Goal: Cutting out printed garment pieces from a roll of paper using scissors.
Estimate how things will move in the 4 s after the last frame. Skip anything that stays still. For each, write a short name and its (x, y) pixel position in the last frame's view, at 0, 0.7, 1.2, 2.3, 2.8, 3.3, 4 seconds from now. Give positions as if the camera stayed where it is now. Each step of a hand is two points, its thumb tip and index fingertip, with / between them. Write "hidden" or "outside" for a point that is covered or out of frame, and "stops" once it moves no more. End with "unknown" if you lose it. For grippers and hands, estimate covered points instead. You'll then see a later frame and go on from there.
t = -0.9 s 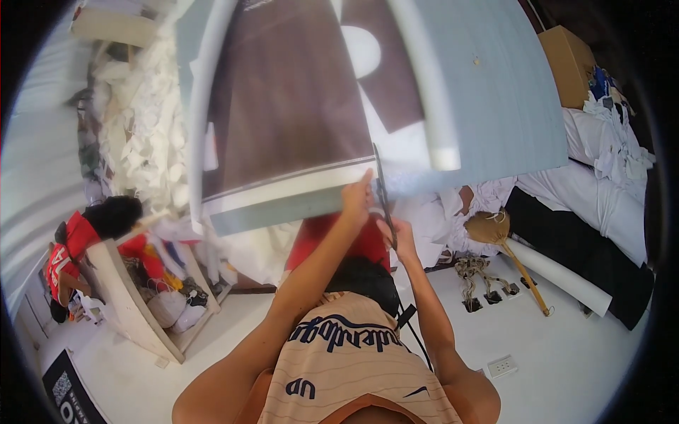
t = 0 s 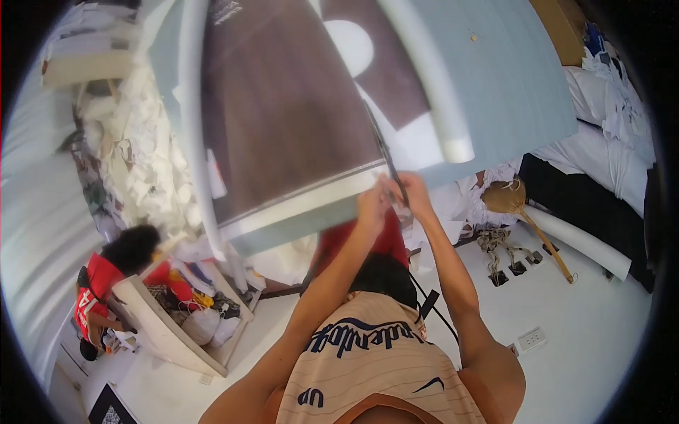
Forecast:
large black scissors: (389, 162) (370, 109) (346, 60) outside outside outside hidden
brown printed jersey paper panel: (284, 106) (285, 102) (279, 95) (267, 77) (261, 66) (273, 85) (173, 192)
left hand: (381, 177)/(380, 189) (384, 175)/(381, 188) (383, 173)/(379, 189) (381, 169)/(377, 183) (384, 170)/(380, 184) (367, 170)/(390, 178) (185, 248)/(198, 248)
right hand: (386, 179)/(389, 192) (364, 124)/(378, 142) (341, 71)/(354, 90) outside outside outside (360, 166)/(369, 172)

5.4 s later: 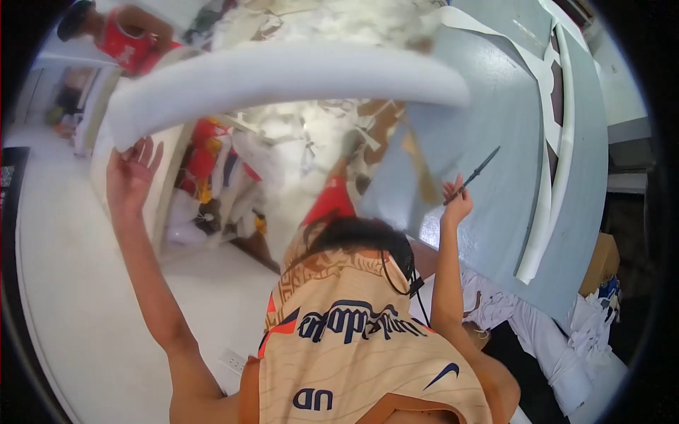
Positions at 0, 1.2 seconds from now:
large black scissors: (471, 177) (392, 178)
brown printed jersey paper panel: (286, 76) (190, 166)
left hand: (120, 144)/(133, 141) (184, 173)/(162, 155)
right hand: (461, 176)/(452, 183) (372, 189)/(374, 194)

